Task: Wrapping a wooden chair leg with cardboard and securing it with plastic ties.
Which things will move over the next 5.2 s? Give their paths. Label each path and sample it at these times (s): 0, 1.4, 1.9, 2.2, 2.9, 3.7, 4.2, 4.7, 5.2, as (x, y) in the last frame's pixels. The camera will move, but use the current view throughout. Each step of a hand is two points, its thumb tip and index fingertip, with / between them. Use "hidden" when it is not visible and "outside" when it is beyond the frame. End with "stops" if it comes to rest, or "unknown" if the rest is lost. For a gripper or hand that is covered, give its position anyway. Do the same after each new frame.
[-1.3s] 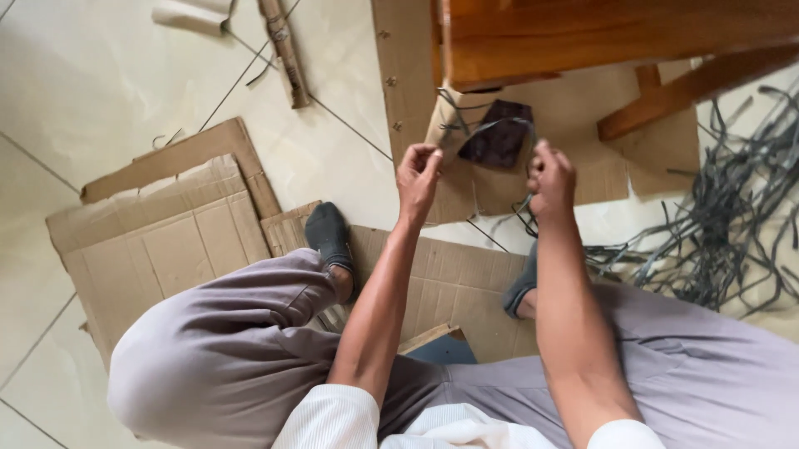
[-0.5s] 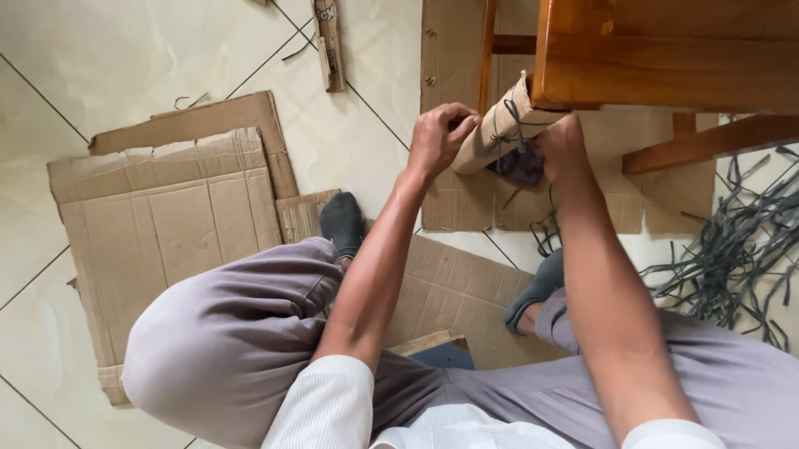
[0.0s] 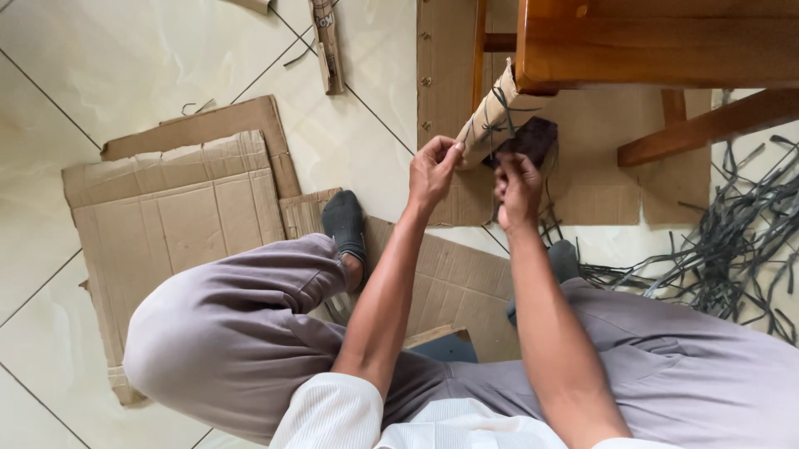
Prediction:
left hand: (460, 145)/(462, 148) (456, 146)/(461, 148) (459, 153)/(459, 159) (460, 148)/(462, 152) (461, 143)/(465, 133) (463, 142)/(467, 144) (463, 145)/(466, 146) (452, 144)/(451, 148) (453, 112)/(450, 120)
right hand: (506, 159)/(504, 160) (474, 154)/(473, 156) (473, 149)/(471, 138) (475, 154)/(470, 140) (472, 150)/(473, 146) (473, 153)/(475, 147) (469, 156)/(469, 150) (469, 162)/(472, 154) (479, 161)/(480, 155)

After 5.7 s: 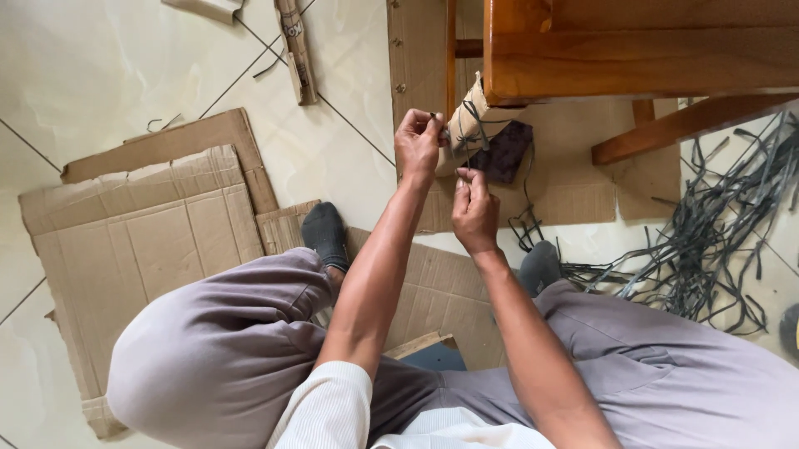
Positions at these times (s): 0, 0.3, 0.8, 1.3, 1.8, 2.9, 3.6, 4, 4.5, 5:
left hand: (440, 111)/(436, 121) (429, 128)/(427, 134) (450, 174)/(450, 172) (452, 176)/(453, 166) (447, 174)/(447, 167) (447, 149)/(451, 152) (444, 152)/(447, 156) (446, 167)/(448, 152) (442, 158)/(441, 154) (448, 155)/(443, 156)
right hand: (461, 180)/(461, 171) (461, 180)/(462, 172) (447, 184)/(443, 175) (463, 160)/(459, 165) (456, 160)/(456, 159) (454, 164)/(456, 159) (455, 160)/(456, 155) (451, 164)/(450, 158) (452, 162)/(455, 160) (467, 158)/(461, 151)

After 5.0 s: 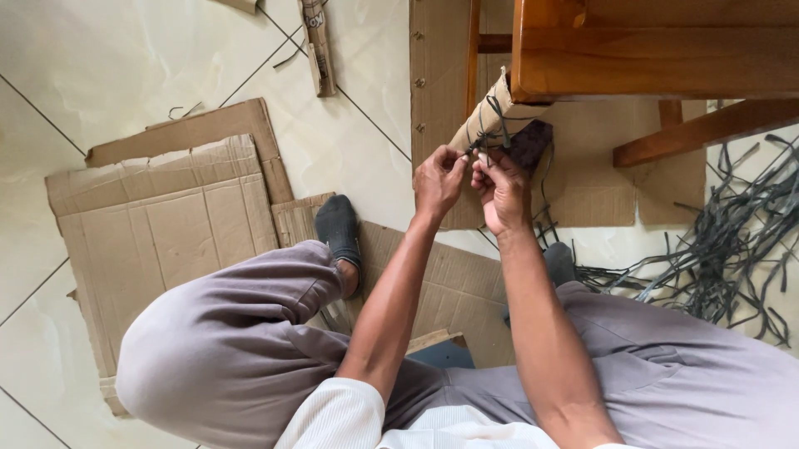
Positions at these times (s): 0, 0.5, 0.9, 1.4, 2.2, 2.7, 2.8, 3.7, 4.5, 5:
dark plastic tie strip: hidden hidden hidden hidden hidden (547, 215) (543, 214) (482, 196) (514, 222) (532, 170)
long dark plastic tie strip: hidden hidden hidden hidden (545, 215) (591, 177) stops
left hand: (466, 157)/(461, 158) (467, 155)/(461, 158) (470, 159)/(465, 161) (465, 192)/(459, 192) (474, 213)/(469, 211) (473, 213)/(469, 211) (474, 213)/(470, 211) (481, 188)/(481, 187) (421, 136)/(429, 135) (455, 87)/(466, 58)
right hand: (486, 160)/(479, 153) (489, 156)/(482, 155) (515, 149)/(509, 145) (546, 177)/(539, 174) (540, 224)/(551, 216) (519, 215)/(526, 202) (513, 219)/(524, 205) (485, 198)/(480, 197) (516, 172)/(516, 175) (521, 112)/(524, 108)

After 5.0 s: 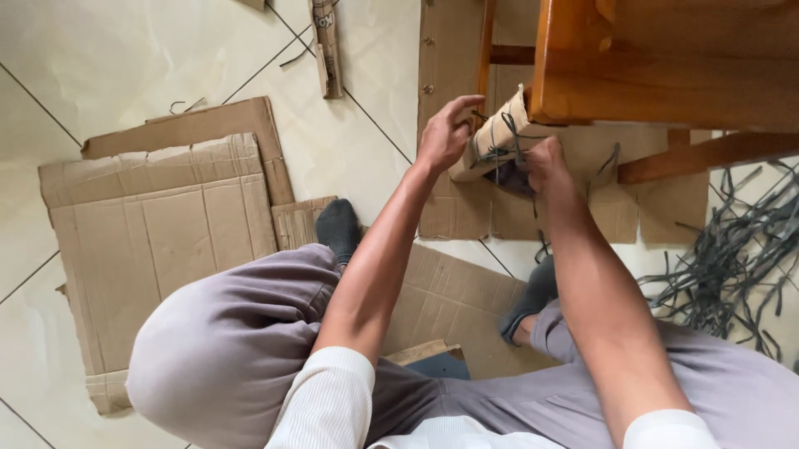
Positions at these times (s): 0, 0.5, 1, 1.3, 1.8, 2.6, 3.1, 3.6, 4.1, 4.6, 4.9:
dark plastic tie strip: (534, 200) (497, 176) (469, 175) (471, 190) (472, 210) (462, 204) (460, 193) (457, 199) (456, 195) (462, 189) (467, 186)
left hand: (466, 122)/(478, 94) (465, 136)/(463, 133) (451, 176)/(449, 178) (460, 194)/(457, 194) (462, 210)/(458, 212) (466, 213)/(461, 215) (459, 195)/(461, 201) (451, 194)/(453, 201) (452, 188)/(453, 197) (454, 185)/(461, 185) (459, 187)/(461, 190)
right hand: (526, 142)/(528, 138) (513, 131)/(514, 129) (507, 173)/(506, 180) (497, 195)/(496, 197) (482, 205)/(483, 209) (472, 197)/(471, 201) (470, 197)/(469, 204) (470, 202)/(472, 197) (465, 208)/(465, 200) (466, 204)/(468, 200) (466, 201)/(468, 199)

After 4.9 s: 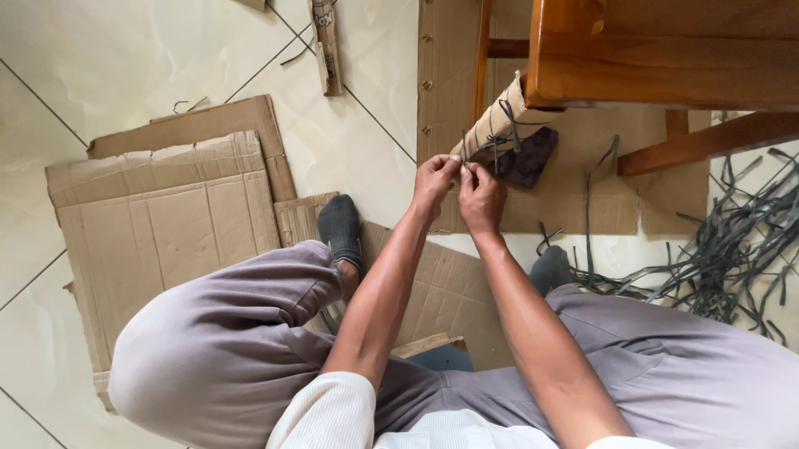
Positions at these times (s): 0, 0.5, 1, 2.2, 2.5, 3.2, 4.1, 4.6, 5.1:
left hand: (457, 157)/(460, 161) (456, 161)/(458, 163) (453, 167)/(454, 168) (453, 161)/(456, 163) (452, 157)/(453, 163) (448, 136)/(447, 143) (450, 156)/(448, 163) (456, 164)/(456, 167) (459, 176)/(457, 176)

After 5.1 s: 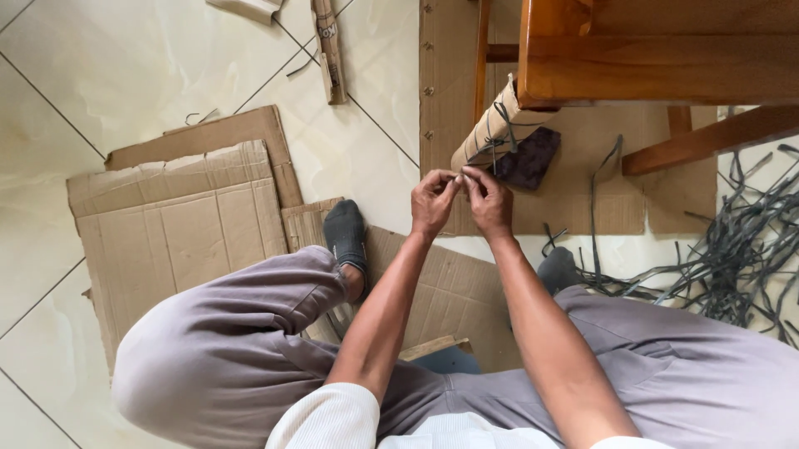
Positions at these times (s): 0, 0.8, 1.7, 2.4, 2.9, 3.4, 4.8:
left hand: (459, 178)/(458, 178) (461, 164)/(459, 166) stops
right hand: (466, 177)/(465, 169) (466, 175)/(468, 168) (467, 171)/(471, 169) (464, 174)/(464, 169) (464, 174)/(464, 169) (465, 176)/(467, 173) (459, 193)/(461, 191)

